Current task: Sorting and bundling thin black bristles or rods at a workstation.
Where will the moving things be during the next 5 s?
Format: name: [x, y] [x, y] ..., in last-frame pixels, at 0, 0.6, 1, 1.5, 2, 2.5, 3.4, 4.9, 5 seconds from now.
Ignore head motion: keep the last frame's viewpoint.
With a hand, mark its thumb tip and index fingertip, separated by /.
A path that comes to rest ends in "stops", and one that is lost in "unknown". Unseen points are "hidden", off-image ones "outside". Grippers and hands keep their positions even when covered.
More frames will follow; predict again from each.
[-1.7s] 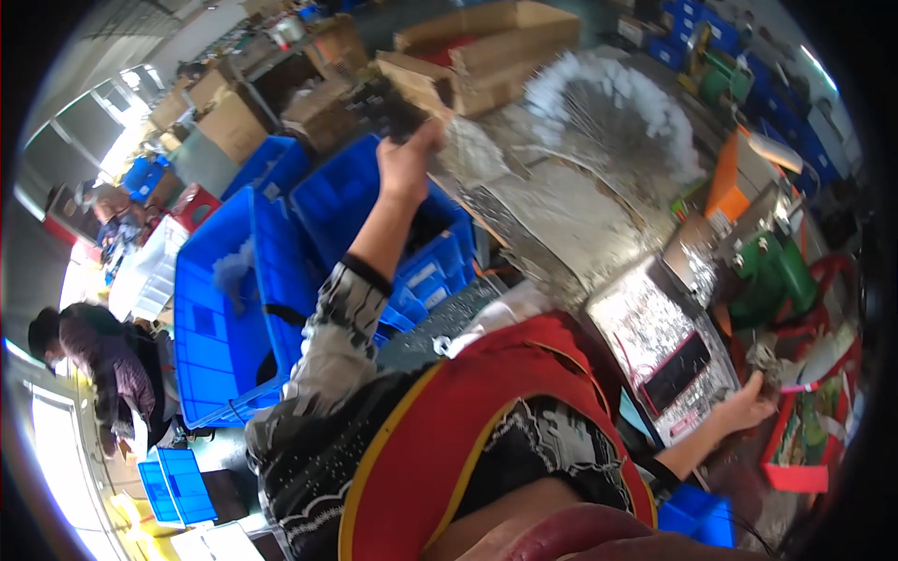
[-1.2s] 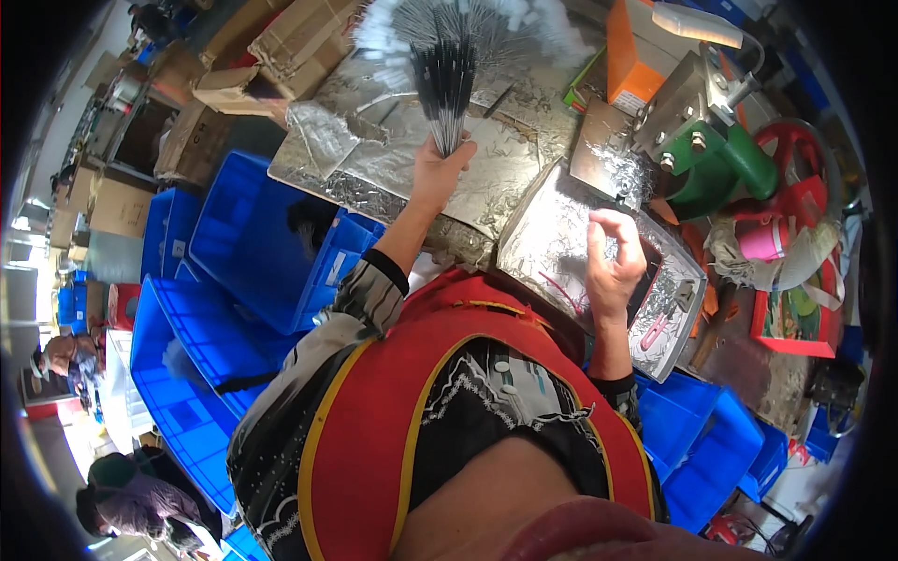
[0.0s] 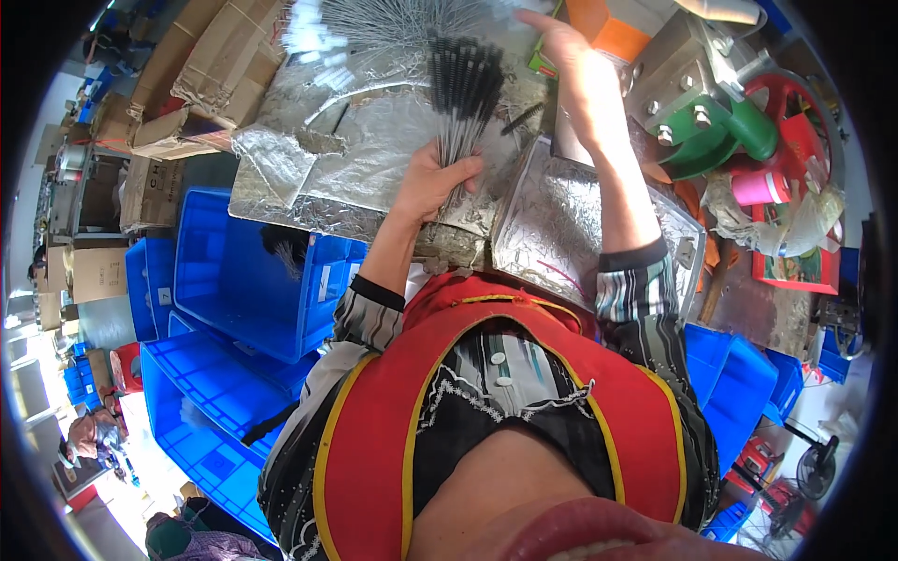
bundle of black wire brushes: [462, 112] [484, 122] [507, 129] [504, 130] [493, 131] [405, 125] [406, 111] [399, 93] [448, 104]
left hand: [481, 164]/[478, 154] [492, 163]/[505, 161] [500, 163]/[508, 147] [502, 168]/[499, 145] [501, 167]/[493, 144] [457, 147]/[453, 133] [429, 131]/[424, 122] [445, 125]/[446, 127] [471, 141]/[464, 124]
right hand: [552, 43]/[530, 24] [485, 137]/[488, 156] [527, 139]/[514, 143] [538, 138]/[519, 131] [528, 143]/[512, 135] [548, 124]/[533, 128] [455, 110]/[448, 112] [502, 125]/[506, 86] [531, 73]/[526, 32]

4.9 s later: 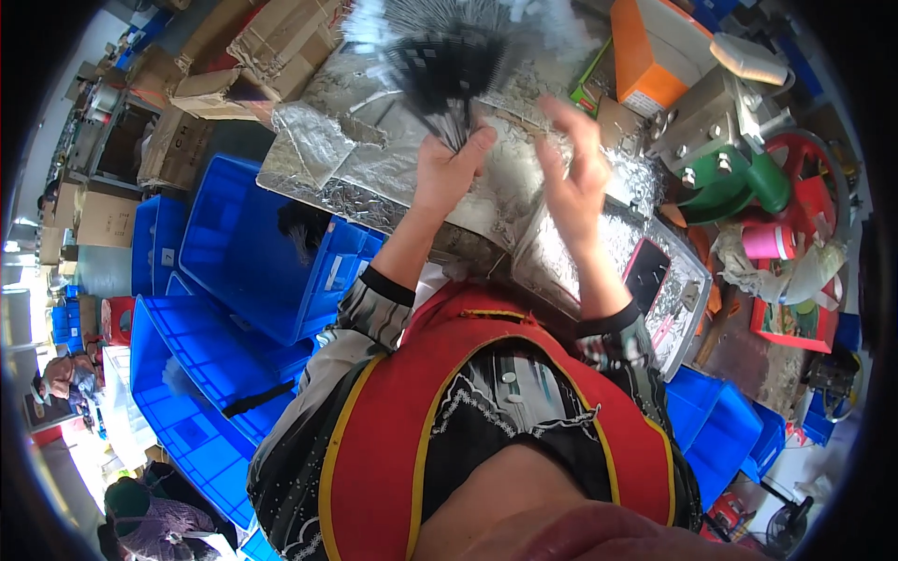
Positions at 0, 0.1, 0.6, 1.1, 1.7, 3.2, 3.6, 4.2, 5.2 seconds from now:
bundle of black wire brushes: [449, 95] [493, 115] [506, 145] [573, 191] [588, 208] [582, 193] [582, 192] [584, 141] [582, 133]
left hand: [487, 133]/[487, 136] [509, 152]/[504, 136] [512, 177]/[502, 166] [569, 228]/[556, 236] [575, 261]/[560, 261] [562, 167]/[570, 166] [574, 171]/[579, 165] [580, 126]/[586, 119] [586, 121]/[589, 114]
right hand: [544, 141]/[552, 105] [579, 97]/[580, 60] [532, 117]/[528, 76] [589, 167]/[577, 143] [598, 187]/[587, 162] [683, 223]/[665, 169] [653, 211]/[648, 168] [753, 267]/[753, 265] [768, 260]/[762, 267]

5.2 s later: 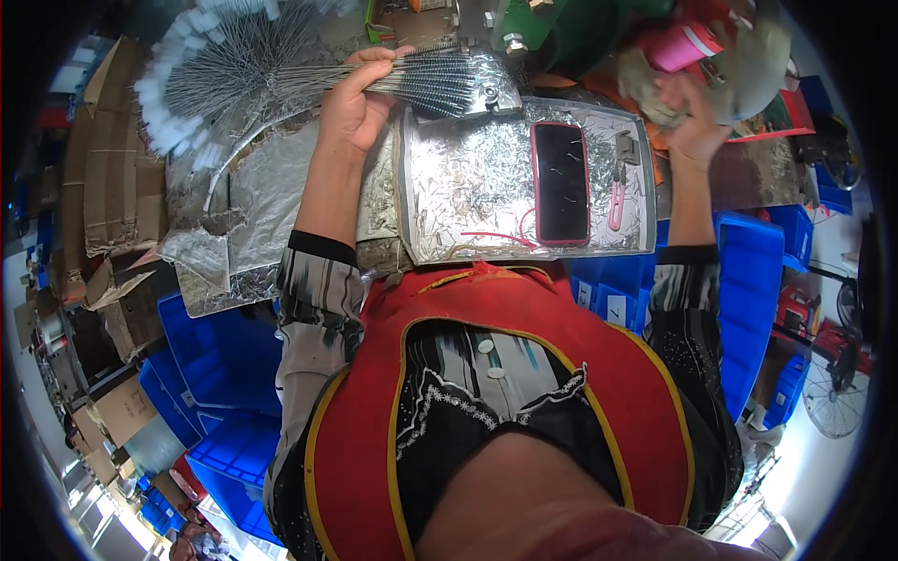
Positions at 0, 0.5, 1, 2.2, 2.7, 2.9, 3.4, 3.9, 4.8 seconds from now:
right hand: [695, 75]/[691, 87] [714, 62]/[715, 82] [712, 67]/[706, 77] [709, 63]/[711, 88] [721, 60]/[722, 76] [715, 67]/[708, 76] [720, 62]/[719, 81] [691, 76]/[686, 87] [714, 70]/[704, 76]

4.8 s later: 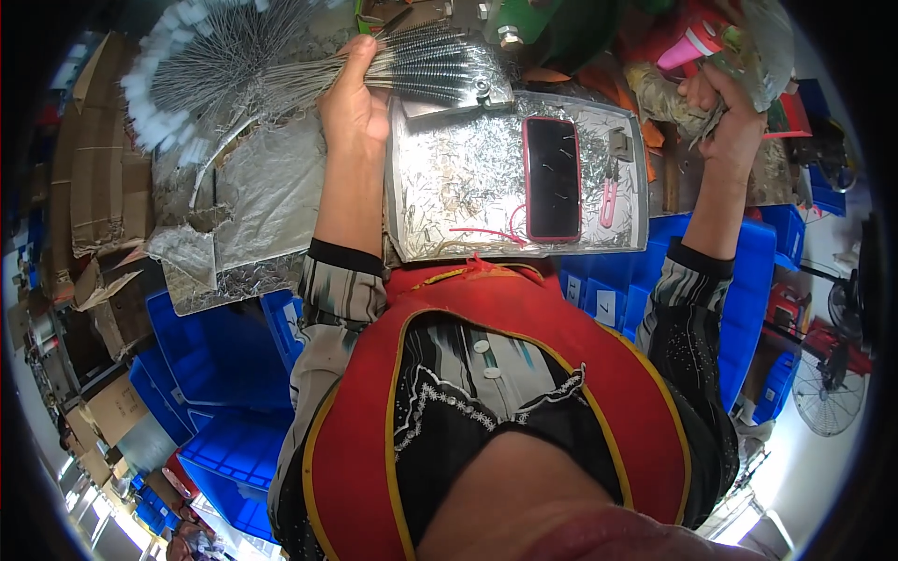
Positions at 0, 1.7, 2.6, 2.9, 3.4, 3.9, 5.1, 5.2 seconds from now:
bundle of black wire brushes: [389, 67] [389, 74] [392, 79] [391, 79] [391, 81] [390, 76] [392, 96] [392, 96]
left hand: [372, 43]/[361, 39] [383, 51]/[361, 43] [382, 66]/[366, 40] [365, 59]/[359, 43] [372, 67]/[356, 41] [376, 59]/[358, 43] [366, 80]/[347, 61] [368, 83]/[349, 62]
right hand: [712, 70]/[701, 75] [714, 64]/[715, 85] [709, 66]/[712, 93] [708, 65]/[711, 92] [708, 66]/[710, 89] [709, 66]/[709, 89] [601, 114]/[590, 105] [536, 112]/[520, 104]

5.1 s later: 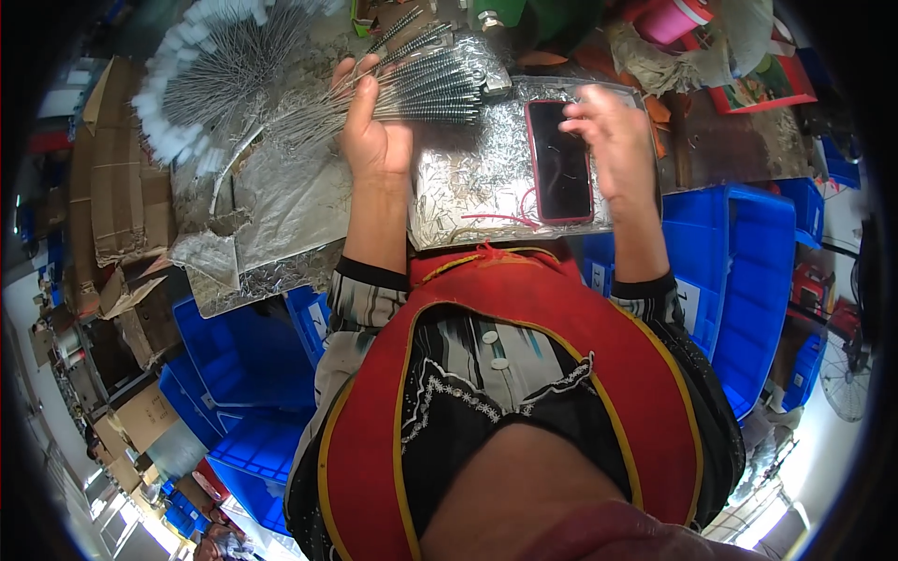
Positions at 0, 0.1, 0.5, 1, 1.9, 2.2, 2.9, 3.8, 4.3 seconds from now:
bundle of black wire brushes: [393, 93] [393, 93] [381, 92] [386, 85] [386, 73] stops
left hand: [366, 79]/[346, 63] [368, 82]/[348, 64] [358, 83]/[336, 66] [359, 79]/[350, 63] [371, 65]/[357, 52] [374, 60]/[357, 47] stops
right hand: [599, 91]/[588, 83] [533, 94]/[519, 88] [469, 84]/[467, 73] [480, 71]/[470, 74] [668, 61]/[668, 44] [721, 27]/[707, 12] [723, 32]/[706, 27] [666, 49]/[666, 59] [713, 36]/[700, 36]

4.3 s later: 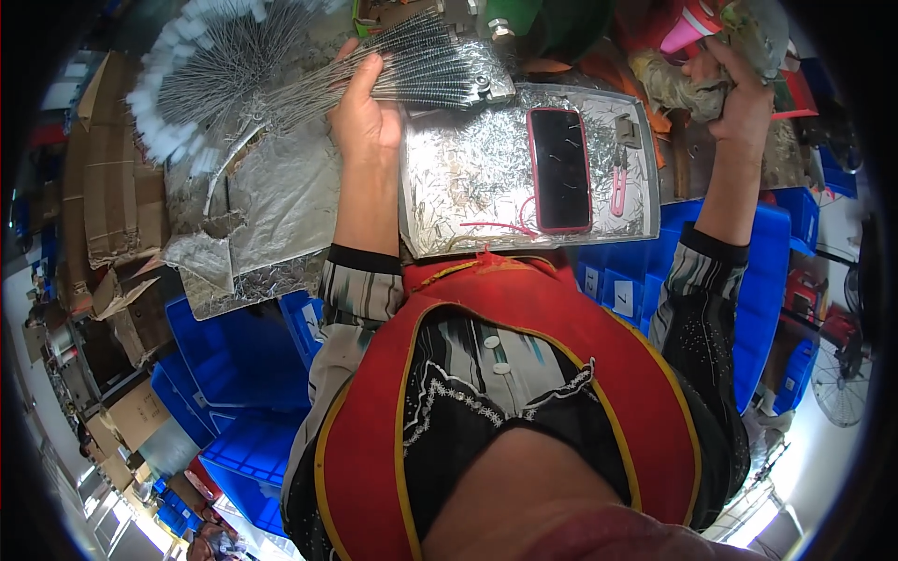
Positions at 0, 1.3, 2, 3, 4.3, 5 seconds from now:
right hand: [720, 50]/[707, 49] [709, 51]/[697, 51] [687, 58]/[677, 56] [708, 51]/[695, 39] [713, 48]/[705, 57] [714, 47]/[702, 52]

